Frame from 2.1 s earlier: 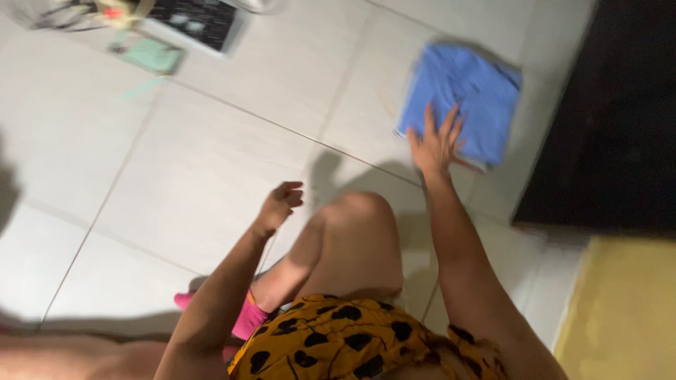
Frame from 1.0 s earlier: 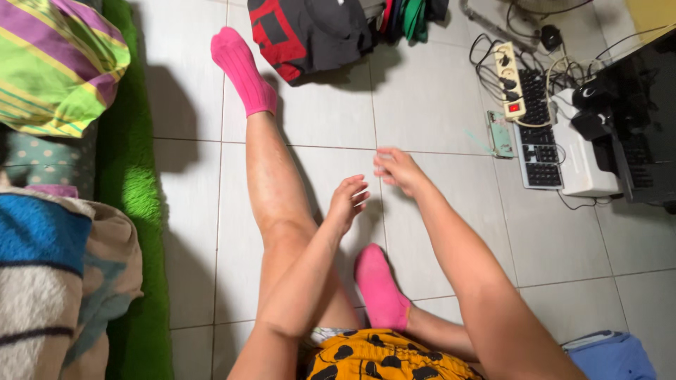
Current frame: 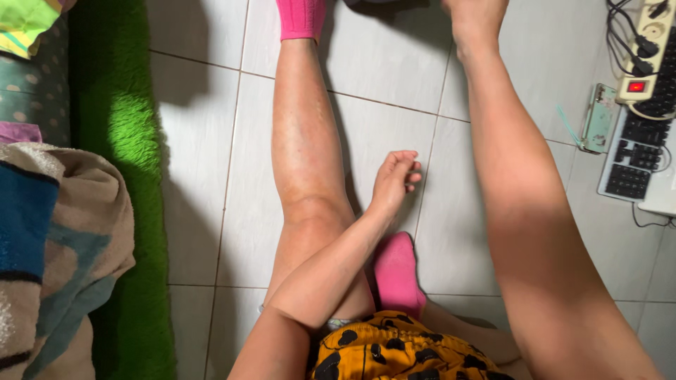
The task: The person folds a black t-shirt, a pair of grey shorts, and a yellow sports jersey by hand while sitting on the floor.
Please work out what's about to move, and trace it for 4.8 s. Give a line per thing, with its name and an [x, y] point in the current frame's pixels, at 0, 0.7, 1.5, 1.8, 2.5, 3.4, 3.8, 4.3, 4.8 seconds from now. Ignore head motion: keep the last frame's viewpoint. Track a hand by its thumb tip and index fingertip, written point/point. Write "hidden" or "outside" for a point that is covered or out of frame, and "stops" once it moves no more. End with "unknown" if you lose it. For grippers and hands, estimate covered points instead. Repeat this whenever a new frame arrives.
black t-shirt with red print: [422, 90] [480, 274] [453, 277] [446, 274] [451, 262] [440, 260] [439, 260] [444, 259] [453, 275]
left hand: [409, 158]/[414, 156] [483, 363]/[480, 334] [377, 288]/[385, 261] [387, 278]/[404, 254] [424, 192]/[412, 176] [377, 260]/[366, 257] [344, 249]/[333, 246] [322, 229]/[325, 217] [365, 225]/[359, 200]

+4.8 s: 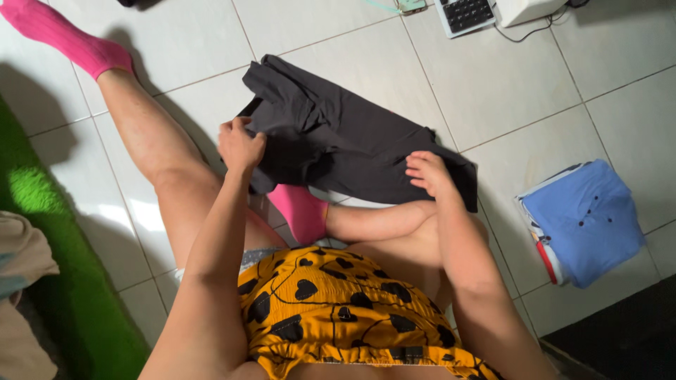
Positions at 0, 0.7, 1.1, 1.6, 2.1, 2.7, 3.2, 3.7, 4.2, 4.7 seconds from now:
black t-shirt with red print: [346, 137] [356, 137] [364, 131] [363, 70] [368, 84] [368, 111] [371, 117] [368, 119] [364, 126] [371, 120]
left hand: [260, 136]/[247, 121] [297, 81]/[297, 91] [280, 56]/[272, 60] [301, 74]/[291, 43] [314, 170]/[307, 144] [298, 172]/[296, 170] [301, 206]/[297, 207] [307, 157]/[303, 154] [328, 143]/[316, 116] [299, 117]/[278, 94]
right hand: [407, 159]/[410, 156] [480, 111]/[462, 114] [485, 89]/[482, 104] [451, 90]/[473, 65] [442, 177]/[470, 147] [431, 175]/[437, 139] [454, 183]/[447, 174] [433, 164]/[442, 155] [365, 153]/[380, 127] [477, 133]/[508, 124]

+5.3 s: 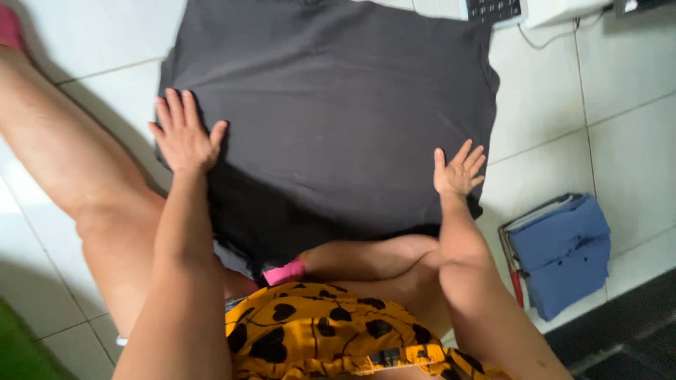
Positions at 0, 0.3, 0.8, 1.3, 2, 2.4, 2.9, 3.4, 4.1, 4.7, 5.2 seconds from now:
black t-shirt with red print: [330, 121] [331, 119] [323, 105] [321, 107] [317, 116] [324, 106] [327, 78] [320, 78] [314, 94] stops
left hand: [225, 124]/[184, 94] [240, 152]/[205, 121] [251, 177]/[216, 150] [226, 171]/[212, 166] [222, 203]/[195, 190] [191, 118]/[175, 99] [207, 121]/[172, 106] [176, 119]/[171, 122] [160, 144]/[149, 144] [132, 138]/[140, 145] [162, 151]/[140, 152]
right hand: [433, 152]/[467, 141] [423, 176]/[465, 162] [433, 192]/[453, 191] [439, 201]/[448, 199] [464, 180]/[478, 175] [481, 166]/[480, 161] [471, 160]/[493, 156] [456, 168]/[480, 170] [455, 178]/[464, 178] [460, 174]/[465, 180] [463, 187]/[470, 192]

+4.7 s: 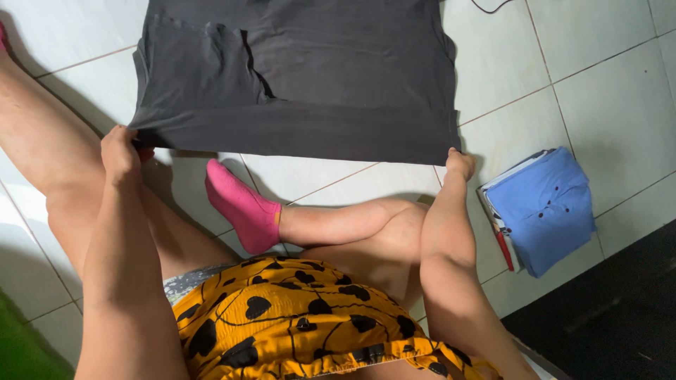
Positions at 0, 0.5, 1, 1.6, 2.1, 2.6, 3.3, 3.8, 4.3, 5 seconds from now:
black t-shirt with red print: [299, 76] [302, 82] [298, 80] [311, 84] [309, 74] [312, 70] [300, 71] [303, 74] [302, 74] [308, 86]
left hand: [132, 127]/[139, 133] [161, 141]/[141, 143] [218, 113]/[196, 88] [226, 100]/[197, 78] [250, 79]/[236, 51] [217, 56]/[208, 36] [186, 97]/[199, 96] [229, 108]/[222, 84] [233, 106]/[217, 76] [227, 108]/[200, 85]
right hand: [451, 147]/[456, 154] [454, 160]/[463, 165] [410, 108]/[433, 87] [426, 100]/[458, 101] [262, 112]/[268, 78] [282, 74]/[296, 55] [283, 101]/[272, 99] [256, 135]/[255, 103] [261, 129]/[261, 125] [283, 118]/[292, 87]

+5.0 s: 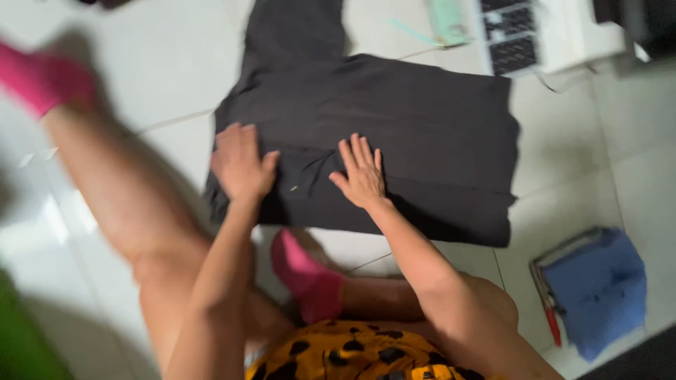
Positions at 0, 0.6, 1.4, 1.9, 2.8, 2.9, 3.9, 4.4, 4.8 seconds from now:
black t-shirt with red print: [364, 142] [316, 135] [330, 120] [361, 151] [354, 157] [352, 160] [355, 158] [328, 166] [344, 168]
left hand: [276, 157]/[250, 130] [230, 105]/[193, 74] [200, 3]/[201, 14] [176, 103]/[181, 105] [237, 142]/[219, 131] [236, 145]/[226, 140] [227, 93]/[224, 77] [288, 127]/[268, 95] [319, 150]/[308, 114]
right hand: [332, 170]/[345, 138] [424, 109]/[448, 91] [461, 79]/[471, 72] [517, 163]/[526, 157] [320, 136]/[323, 125] [321, 140]/[321, 127] [382, 147]/[402, 132] [363, 152]/[386, 131] [446, 176]/[468, 167]

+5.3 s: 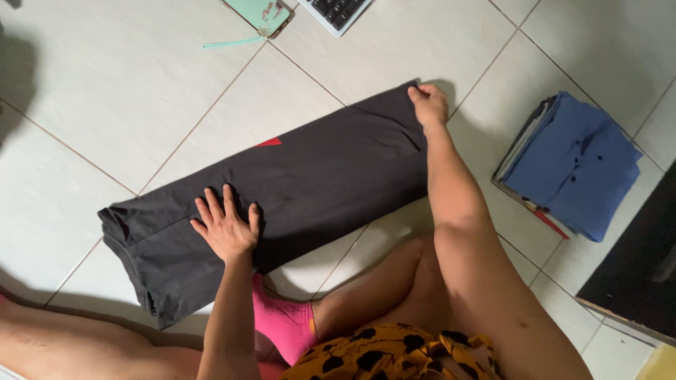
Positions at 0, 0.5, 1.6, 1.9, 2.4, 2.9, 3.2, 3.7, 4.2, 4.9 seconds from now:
black t-shirt with red print: [285, 201] [281, 198] [283, 202] [282, 204] [285, 205] [273, 208] [235, 220] [246, 220] [238, 216] [261, 210]
left hand: [255, 206]/[225, 186] [255, 207]/[225, 189] [256, 210]/[225, 192] [258, 209]/[228, 192] [260, 210]/[231, 193] [266, 212]/[238, 193] [261, 211]/[237, 192] [260, 207]/[231, 193] [304, 207]/[266, 180] [197, 252]/[208, 249]
right hand: [411, 90]/[418, 90] [414, 80]/[422, 73] [430, 135]/[445, 112] [405, 121]/[418, 89] [419, 123]/[445, 106] [388, 148]/[393, 115] [282, 222]/[277, 187] [320, 192]/[319, 158] [310, 189]/[310, 156] [329, 187]/[319, 159]

